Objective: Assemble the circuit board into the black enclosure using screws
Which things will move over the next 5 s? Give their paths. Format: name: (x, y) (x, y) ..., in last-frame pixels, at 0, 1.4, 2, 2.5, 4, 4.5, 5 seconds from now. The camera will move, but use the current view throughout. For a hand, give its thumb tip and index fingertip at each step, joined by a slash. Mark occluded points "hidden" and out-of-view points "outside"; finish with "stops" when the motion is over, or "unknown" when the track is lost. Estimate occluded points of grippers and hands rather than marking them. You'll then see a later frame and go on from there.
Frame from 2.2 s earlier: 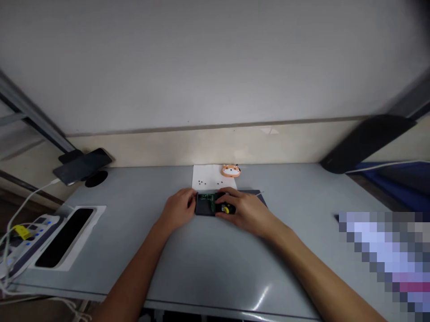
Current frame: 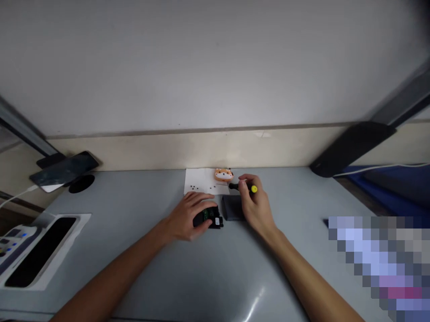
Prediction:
black and yellow screwdriver: (245, 188) (244, 189) (248, 190) (245, 193) (239, 192) stops
tiny black screw: (214, 187) (215, 186) (210, 192) (203, 201) hidden hidden hidden
left hand: (210, 222)/(220, 208) (212, 224)/(218, 209) (207, 210)/(212, 202) (203, 203)/(203, 204) (211, 219)/(215, 205) stops
right hand: (241, 182)/(239, 179) (242, 182)/(239, 186) (253, 180)/(245, 187) (248, 181)/(240, 191) (237, 189)/(235, 189) (235, 189)/(234, 190) (232, 190)/(232, 191)

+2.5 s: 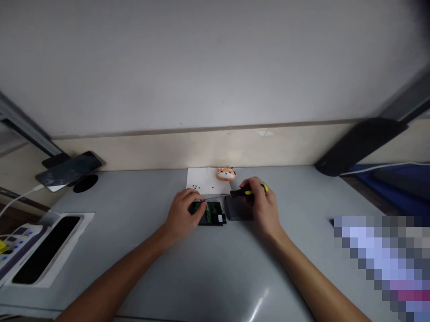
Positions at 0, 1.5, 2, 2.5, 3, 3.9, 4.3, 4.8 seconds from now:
black and yellow screwdriver: (247, 191) (241, 190) (240, 190) (239, 190) (236, 193) (229, 184) (235, 186) (231, 186)
left hand: (204, 202)/(205, 203) (213, 218)/(216, 204) (213, 219)/(217, 206) stops
right hand: (250, 179)/(242, 189) (239, 187)/(237, 187) (237, 187)/(235, 188) (234, 189)/(234, 189) (230, 192)/(230, 191) (228, 180)/(224, 189) (232, 187)/(236, 191) (225, 182)/(227, 187)

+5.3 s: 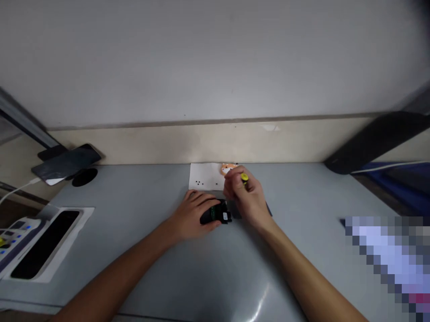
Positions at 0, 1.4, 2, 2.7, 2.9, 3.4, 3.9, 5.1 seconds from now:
black and yellow screwdriver: (241, 183) (243, 183) (248, 183) (248, 184) (242, 182) (245, 182) (249, 184) (238, 187)
right hand: (234, 175)/(228, 180) (240, 169)/(234, 179) (239, 172)/(242, 178) (247, 171)/(241, 180) (253, 164)/(234, 169) (259, 164)/(238, 165) (250, 169)/(241, 177) (244, 171)/(228, 174)

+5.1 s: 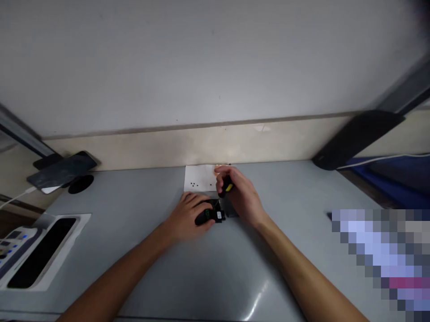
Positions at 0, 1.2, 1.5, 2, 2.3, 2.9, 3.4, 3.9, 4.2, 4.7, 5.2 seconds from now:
black and yellow screwdriver: (227, 186) (229, 186) (237, 187) (230, 189) (236, 185) (239, 186) (236, 183) (235, 186) (230, 180) (237, 179) (239, 184)
right hand: (232, 171)/(217, 174) (229, 178)/(230, 185) (226, 177)/(235, 183) (235, 174)/(235, 184) (237, 170)/(231, 179) (240, 169)/(231, 179) (229, 173)/(230, 180) (230, 172)/(234, 180) (239, 166)/(221, 168) (246, 162)/(231, 174) (240, 166)/(234, 178)

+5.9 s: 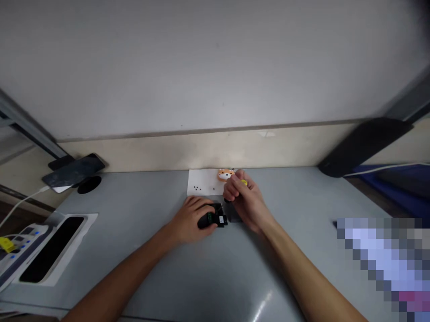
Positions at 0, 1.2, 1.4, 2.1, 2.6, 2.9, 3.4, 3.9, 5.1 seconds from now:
black and yellow screwdriver: (237, 189) (238, 188) (236, 185) (232, 188) (235, 187) (230, 192) (230, 189) (237, 191) (245, 179)
right hand: (233, 176)/(238, 184) (234, 175)/(237, 185) (244, 169)/(231, 175) (238, 171)/(227, 175) (243, 170)/(228, 180) (230, 179)/(236, 188) (241, 172)/(226, 179) (245, 172)/(238, 187) (247, 168)/(242, 179)

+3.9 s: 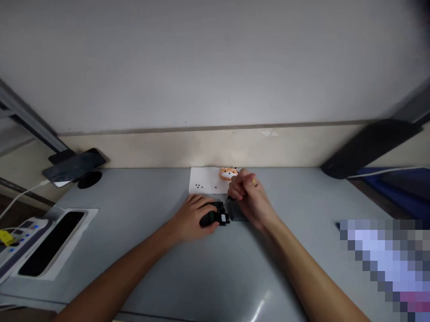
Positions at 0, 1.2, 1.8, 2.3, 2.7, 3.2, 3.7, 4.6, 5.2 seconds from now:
black and yellow screwdriver: (242, 189) (249, 178) (240, 184) (241, 183) (241, 183) (239, 179) (231, 184) (229, 185) (211, 185)
tiny black screw: (216, 187) (216, 186) (205, 198) (205, 197) (205, 197) (205, 196) (204, 202) (203, 202) hidden
left hand: (217, 222)/(220, 214) (219, 223)/(220, 214) (203, 199)/(205, 199) (204, 199)/(206, 199) (206, 200)/(208, 199) (204, 198)/(207, 197) (193, 193)/(200, 193) (196, 197)/(202, 200) (196, 199)/(203, 203)
right hand: (251, 169)/(243, 185) (251, 167)/(245, 178) (242, 168)/(237, 180) (242, 168)/(237, 181) (243, 168)/(238, 180) (239, 171)/(234, 175) (228, 177)/(225, 179) (224, 180)/(223, 183) (203, 183)/(205, 188)

